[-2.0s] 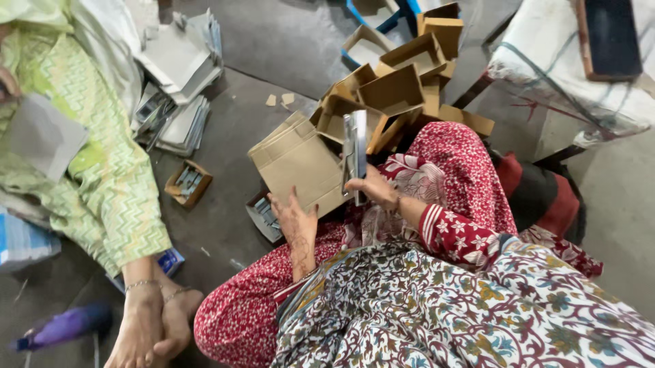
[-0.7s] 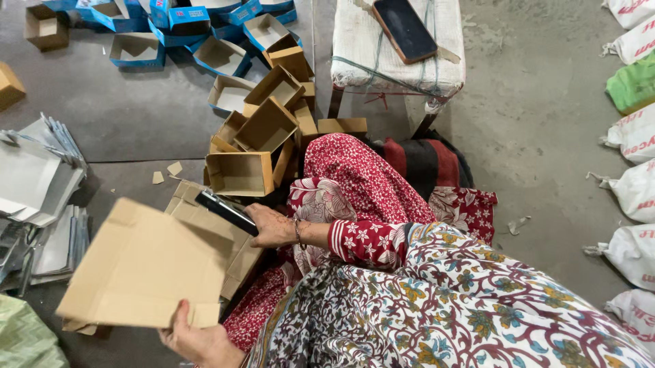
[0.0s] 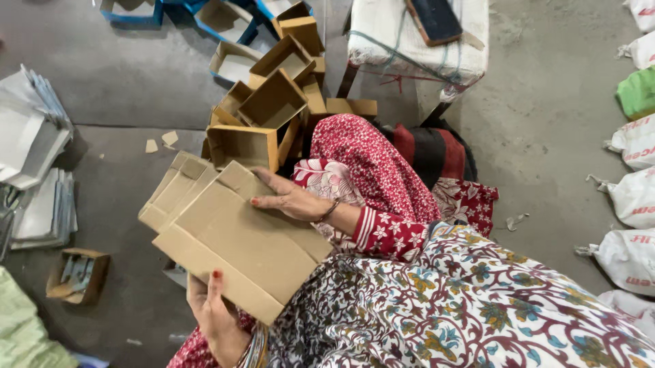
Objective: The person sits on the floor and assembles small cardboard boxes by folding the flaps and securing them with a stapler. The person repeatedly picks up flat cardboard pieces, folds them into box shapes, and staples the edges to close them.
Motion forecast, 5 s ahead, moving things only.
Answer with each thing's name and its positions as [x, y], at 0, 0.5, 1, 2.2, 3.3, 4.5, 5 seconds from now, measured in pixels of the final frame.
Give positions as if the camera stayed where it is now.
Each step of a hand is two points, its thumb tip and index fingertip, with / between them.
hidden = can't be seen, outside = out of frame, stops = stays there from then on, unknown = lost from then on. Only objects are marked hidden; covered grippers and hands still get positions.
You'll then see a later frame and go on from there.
metal plier stapler: [219, 212] [195, 238] [195, 238] [249, 235] [299, 251] [255, 236] [224, 220]
folding cardboard box blank: [244, 241] [270, 259] [275, 267] [207, 296] [257, 267] [188, 287] [240, 237]
left hand: [221, 272]/[215, 262] [227, 266]/[230, 252] [225, 271]/[224, 239] [196, 327]/[191, 276] [288, 279]/[259, 249] [207, 320]/[156, 295] [229, 308]/[167, 274]
right hand: [258, 203]/[251, 176] [268, 226]/[254, 214] [248, 247]/[249, 229] [278, 234]/[270, 231] [337, 274]/[327, 272] [290, 260]/[273, 227] [265, 195]/[258, 201]

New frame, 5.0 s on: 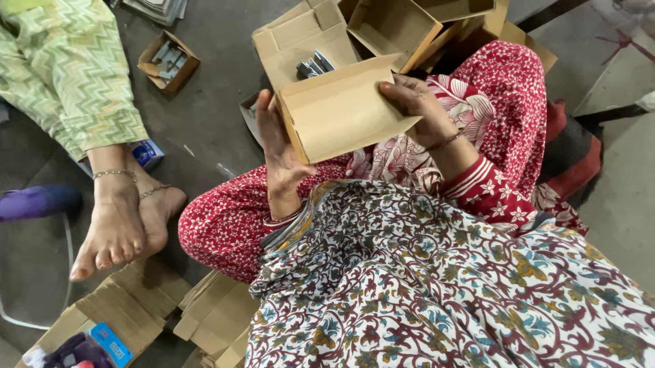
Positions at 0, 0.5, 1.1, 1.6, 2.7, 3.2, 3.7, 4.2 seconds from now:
metal plier stapler: [316, 66] [316, 66] [316, 66] [316, 66] [336, 88] [393, 149] [390, 152] [384, 168]
folding cardboard box blank: [346, 108] [376, 160] [361, 144] [355, 157] [311, 140] [321, 142] [330, 149] [337, 159]
left hand: [311, 169]/[267, 99] [355, 146]/[355, 118] [333, 142]/[345, 114] [343, 145]/[343, 111] [256, 132]/[285, 100] [318, 159]/[318, 120] [342, 173]/[338, 129] [352, 177]/[349, 136]
right hand: [387, 82]/[374, 84] [379, 129]/[366, 129] [384, 134]/[374, 101] [355, 147]/[367, 135] [348, 126]/[363, 81] [423, 185]/[379, 176] [409, 192]/[376, 179] [388, 213]/[373, 196]

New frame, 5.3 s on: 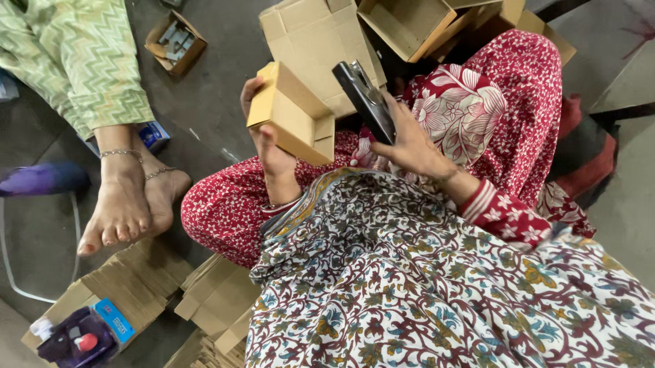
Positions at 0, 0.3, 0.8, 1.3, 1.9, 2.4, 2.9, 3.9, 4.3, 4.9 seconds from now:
metal plier stapler: [365, 100] [339, 68] [343, 69] [335, 62] [335, 62] [342, 67] [341, 68] [344, 61] stops
folding cardboard box blank: [292, 112] [301, 112] [415, 4] outside stops
folding cardboard box blank: [317, 46] [317, 46] [317, 46] [317, 46] [317, 46] [328, 54] [334, 57] [248, 73] hidden outside
open brown cardboard box: [406, 25] [406, 25] [406, 25] [406, 25] [406, 25] [406, 25] [406, 25] [406, 25] [417, 37] [426, 47]
left hand: [272, 131]/[264, 82] [241, 119]/[255, 76] [304, 91]/[288, 73] [328, 94]/[298, 65] [340, 101]/[322, 77] [321, 101]/[316, 91] [319, 90]/[296, 71] [247, 118]/[225, 99] [468, 252]/[491, 252] outside
right hand: [372, 150]/[381, 93] [357, 93]/[360, 54] [438, 28]/[433, 30] [350, 99]/[354, 44] [347, 100]/[355, 42] [353, 103]/[362, 52] [353, 102]/[360, 53] [365, 78]/[359, 48] [423, 55]/[420, 26] [448, 73]/[453, 32]

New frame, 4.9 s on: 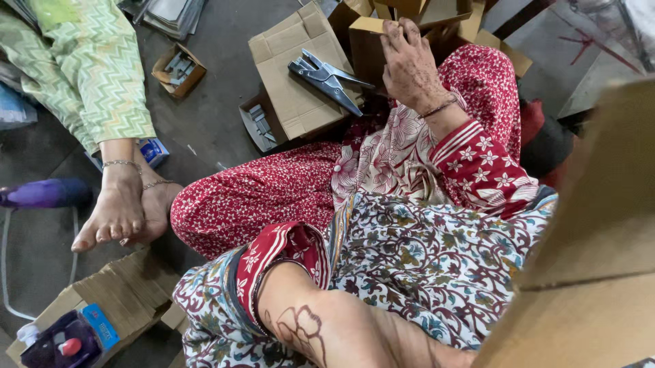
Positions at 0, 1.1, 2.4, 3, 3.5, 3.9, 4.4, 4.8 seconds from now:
metal plier stapler: [325, 81] [325, 81] [325, 81] [328, 68] [356, 83] [358, 135] [353, 124] [342, 128]
folding cardboard box blank: [583, 256] [335, 40] [279, 74] [239, 75] [237, 73] [246, 64] [270, 76] [278, 85]
open brown cardboard box: [377, 49] [429, 0] stops
left hand: [444, 261]/[482, 261] [279, 83]/[270, 53] [247, 50]/[271, 31] [185, 61]/[212, 29] [204, 69]/[222, 40] [240, 87]/[252, 53] [280, 109]/[284, 69] [293, 127]/[292, 81]
right hand: [390, 65]/[388, 28] [382, 25]/outside [272, 39]/[280, 30] [305, 65]/[308, 19] [326, 59]/[309, 67] [347, 124]/[318, 137] [343, 131]/[324, 133] [339, 158]/[332, 152]

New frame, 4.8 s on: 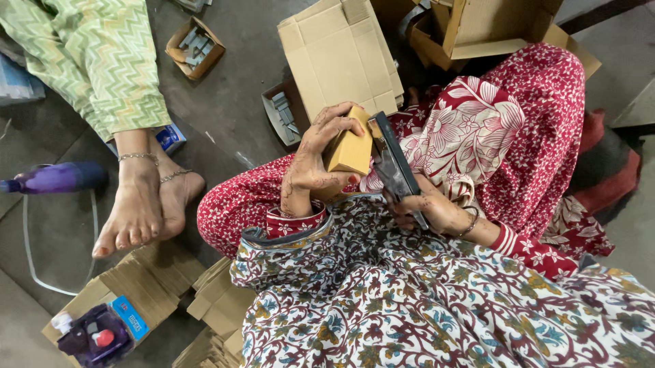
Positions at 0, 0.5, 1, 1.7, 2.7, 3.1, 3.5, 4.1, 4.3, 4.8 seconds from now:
metal plier stapler: [394, 164] [392, 193] [387, 183] [355, 59] [355, 59] [355, 59] [355, 59] [355, 59] [351, 62] [405, 121]
folding cardboard box blank: [348, 148] [344, 151] [337, 147] [344, 77] [372, 133] [362, 142] [363, 151] [341, 141] [316, 132] [319, 137]
left hand: [356, 184]/[356, 131] [354, 181]/[355, 132] [348, 171]/[345, 121] [318, 139]/[260, 72] [339, 134]/[356, 104] [336, 136]/[345, 100] [356, 127]/[353, 90] [293, 119]/[325, 96] [262, 122]/[290, 86] [298, 149]/[303, 104]
right hand: [397, 209]/[388, 199] [413, 238]/[382, 208] [391, 221]/[376, 205] [416, 52]/[390, 61] [415, 98]/[384, 95] [365, 137]/[367, 108] [366, 123]/[375, 113] [367, 78]/[360, 61] [364, 103]/[374, 51] [431, 160]/[388, 149]

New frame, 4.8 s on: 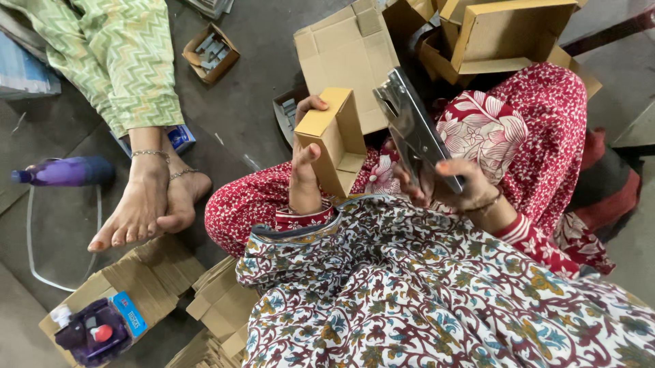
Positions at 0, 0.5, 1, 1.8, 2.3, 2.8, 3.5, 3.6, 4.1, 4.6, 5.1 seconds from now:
metal plier stapler: [414, 128] [418, 156] [410, 158] [404, 196] [404, 190] [443, 147] [448, 21] [442, 16] outside [462, 25] [453, 40]
folding cardboard box blank: [332, 139] [355, 149] [359, 148] [363, 160] [362, 154] [416, 36] outside stops
folding cardboard box blank: [346, 59] [346, 59] [346, 59] [346, 59] [346, 59] [346, 59] [346, 59] [346, 59] [428, 3] [448, 19] [448, 24]
left hand: [313, 149]/[318, 107] [356, 168]/[356, 128] [371, 178]/[365, 132] [367, 187]/[371, 143] [371, 172]/[369, 129] [380, 43]/[363, 22] [387, 69]/[359, 38] [394, 60]/[357, 29] [397, 29]/[387, 0] [414, 56]/[404, 46] [419, 75]/[401, 41]
right hand: [439, 166]/[397, 154] [435, 196]/[403, 192] [429, 202]/[398, 185] [419, 247]/[393, 209] [409, 232]/[390, 211] [439, 186]/[423, 170] [445, 63]/[434, 45] [446, 55]/[435, 37] [449, 40]/[439, 28] [453, 71]/[446, 44] [449, 83]/[443, 41]

